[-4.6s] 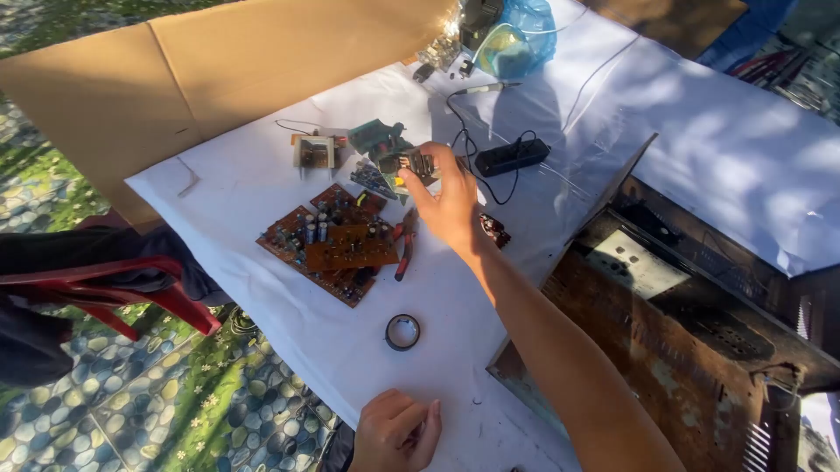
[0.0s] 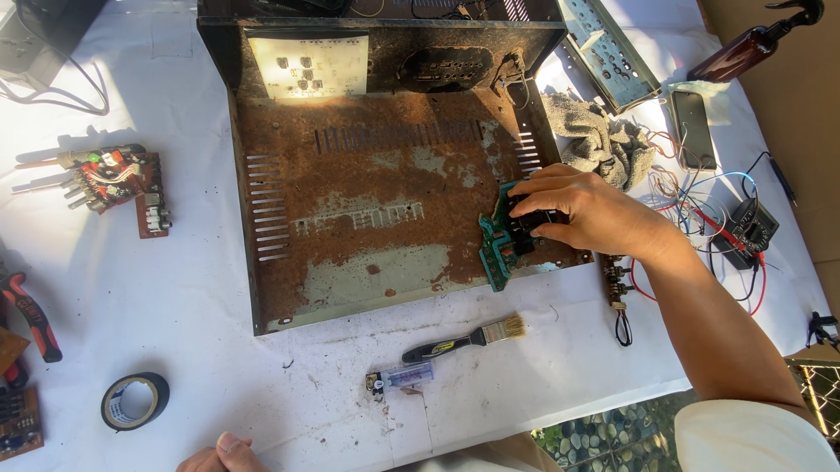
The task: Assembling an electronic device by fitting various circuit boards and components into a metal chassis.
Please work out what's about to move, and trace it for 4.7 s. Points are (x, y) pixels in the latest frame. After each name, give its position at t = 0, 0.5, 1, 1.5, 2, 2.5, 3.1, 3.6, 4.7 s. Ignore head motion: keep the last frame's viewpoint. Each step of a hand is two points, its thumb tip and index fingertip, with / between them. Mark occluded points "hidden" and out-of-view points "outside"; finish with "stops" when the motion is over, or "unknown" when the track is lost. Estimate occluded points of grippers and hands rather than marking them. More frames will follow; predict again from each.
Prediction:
green circuit board with black terminals: (514, 233) (509, 231) (508, 231) (500, 230) (496, 235) (487, 273) stops
orange circuit board with tall capacitors: hidden hidden hidden hidden hidden outside outside outside (346, 142)
right hand: (530, 234)/(510, 216) (535, 232)/(515, 215) (538, 244)/(509, 192) (510, 238)/(503, 232) (513, 239)/(494, 238) (498, 230)/(470, 199) outside outside (368, 176)/(351, 110)

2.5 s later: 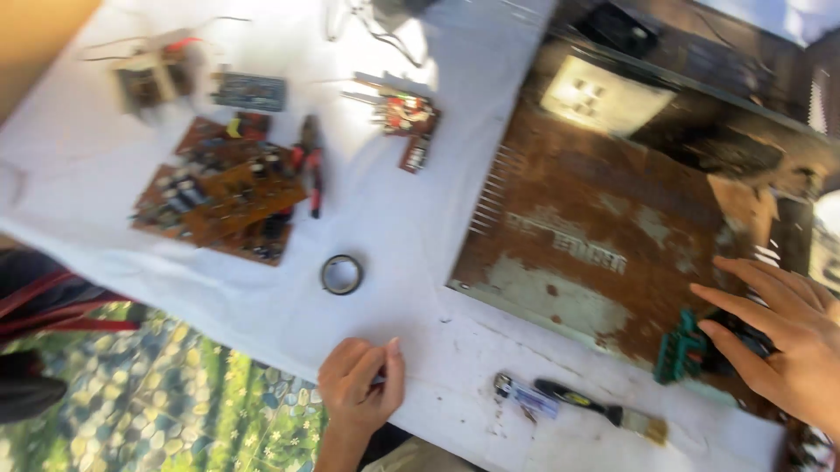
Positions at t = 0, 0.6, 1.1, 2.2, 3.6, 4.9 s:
orange circuit board with tall capacitors: (236, 194) (236, 194) (237, 203) (601, 173) (568, 179) (569, 175)
left hand: (392, 340)/(383, 371) (386, 350)/(374, 391) (389, 350)/(376, 389) (395, 347)/(389, 377) stops
right hand: (706, 328)/(693, 282) (288, 232)/(242, 142) (277, 200)/(232, 158) (603, 210)/(617, 148) (570, 213)/(571, 151) (571, 204)/(574, 145)

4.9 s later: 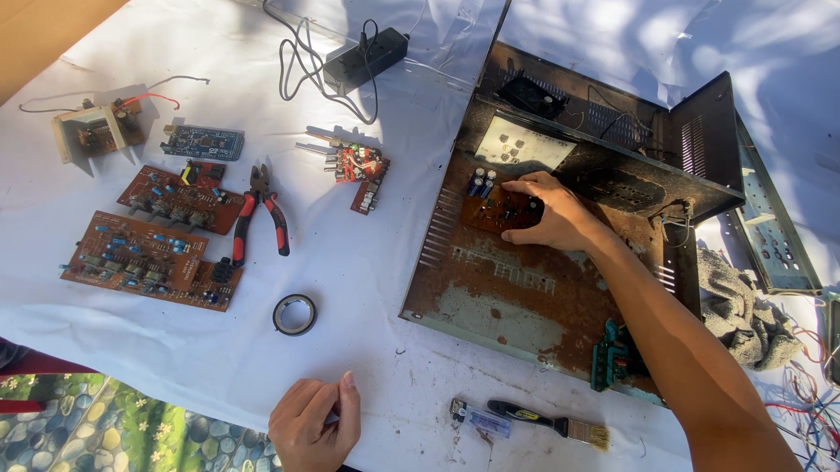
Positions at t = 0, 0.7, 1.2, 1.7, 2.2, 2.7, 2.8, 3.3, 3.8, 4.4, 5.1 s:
orange-brown circuit board with four knobs: (136, 257) (136, 257) (136, 257) (136, 257) (136, 257) (179, 246) (222, 212) (357, 304) (351, 333) stops
long narrow brown circuit board: (184, 286) (184, 286) (184, 286) (184, 286) (184, 286) (184, 286) (184, 286) (184, 286) (184, 286) (141, 283) (513, 260)
left hand: (348, 376)/(344, 407) (348, 376)/(346, 403) (349, 375)/(347, 405) (341, 377)/(325, 421) (339, 383)/(323, 429) (336, 380)/(325, 425) (339, 379)/(323, 425) (341, 379)/(326, 424) (334, 385)/(320, 431) (339, 381)/(317, 431) (350, 381)/(341, 418)
right hand: (504, 234)/(502, 184) (503, 235)/(502, 186) (503, 235)/(502, 187) (478, 214)/(476, 169) (169, 302)/(154, 221) (206, 271)/(185, 225) (253, 259)/(237, 203) (387, 340)/(365, 285) (188, 285)/(184, 227) (192, 318)/(173, 264) (539, 298)/(535, 248)

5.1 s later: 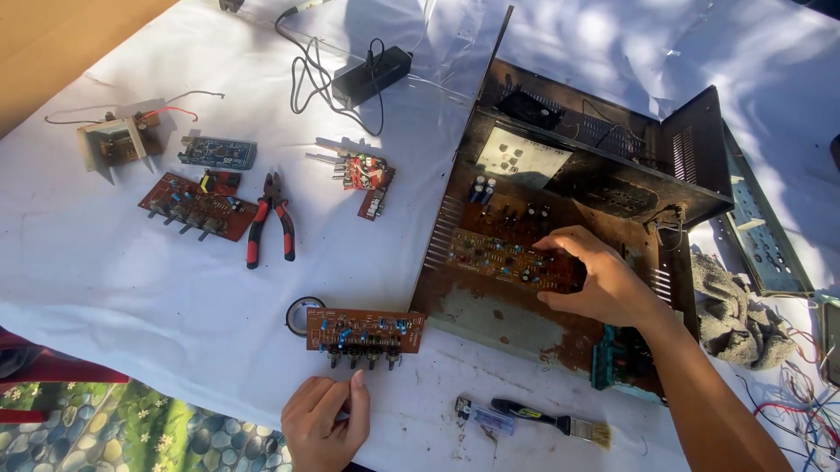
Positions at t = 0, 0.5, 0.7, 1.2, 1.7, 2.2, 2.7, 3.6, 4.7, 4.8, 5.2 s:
right hand: (540, 295)/(536, 248) (534, 296)/(529, 251) (534, 288)/(530, 251) (545, 278)/(535, 250) (547, 277)/(539, 244) (544, 285)/(539, 247) (549, 257)/(548, 226) (511, 248)/(508, 210) (497, 280)/(489, 258) (495, 273)/(490, 250) (337, 247)/(326, 218)

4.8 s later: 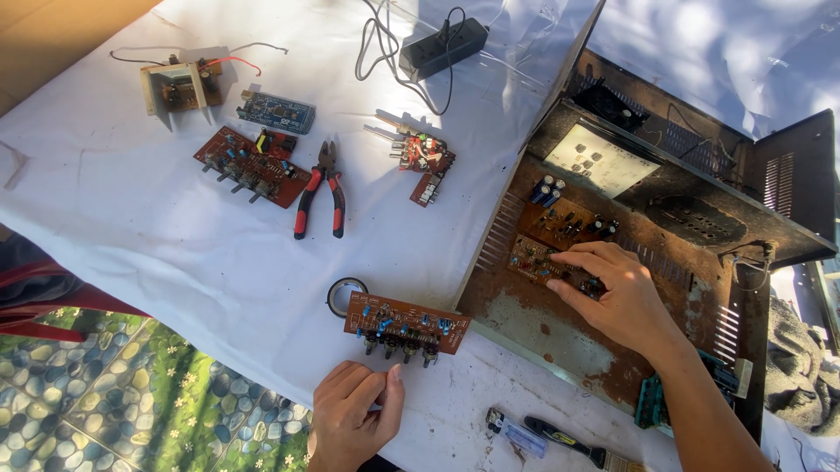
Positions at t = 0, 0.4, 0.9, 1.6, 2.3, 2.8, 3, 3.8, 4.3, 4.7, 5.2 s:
long narrow brown circuit board: (564, 271) (575, 276) (575, 276) (575, 276) (575, 276) (575, 276) (575, 276) (577, 271) (587, 270) stops
dark red circuit board with four knobs: (252, 168) (252, 168) (243, 163) (297, 215) (568, 328) (538, 329) stops
left hand: (398, 370)/(377, 409) (396, 367)/(377, 407) (393, 369)/(373, 407) (390, 367)/(372, 410) (398, 367)/(388, 401) (399, 363)/(388, 396) stops
right hand: (555, 286)/(552, 260) (396, 235)/(388, 202) (245, 210)/(260, 173) (335, 238)/(331, 225) (586, 374)/(592, 359) (557, 375)/(556, 357) (557, 373)/(555, 350) (597, 307)/(605, 269) (596, 321)/(604, 278) (555, 382)/(555, 325) (555, 375)/(551, 324)

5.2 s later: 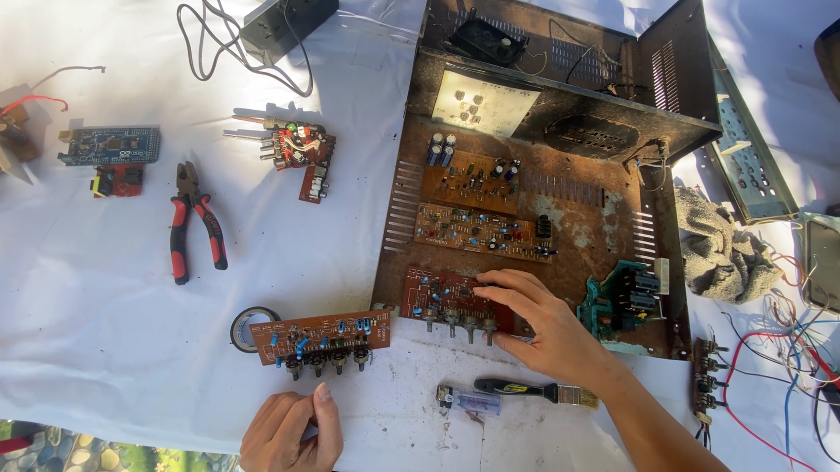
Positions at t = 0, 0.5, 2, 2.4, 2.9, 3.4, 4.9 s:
orange-brown circuit board with four knobs: (322, 337) (322, 337) (319, 343) (326, 359) (541, 259) (658, 213) (592, 202)
right hand: (491, 337)/(474, 291) (489, 337)/(471, 289) (371, 341)/(352, 316) (380, 340)/(368, 339) (613, 253)/(601, 239) (721, 199)/(712, 200) (630, 242)/(638, 203)

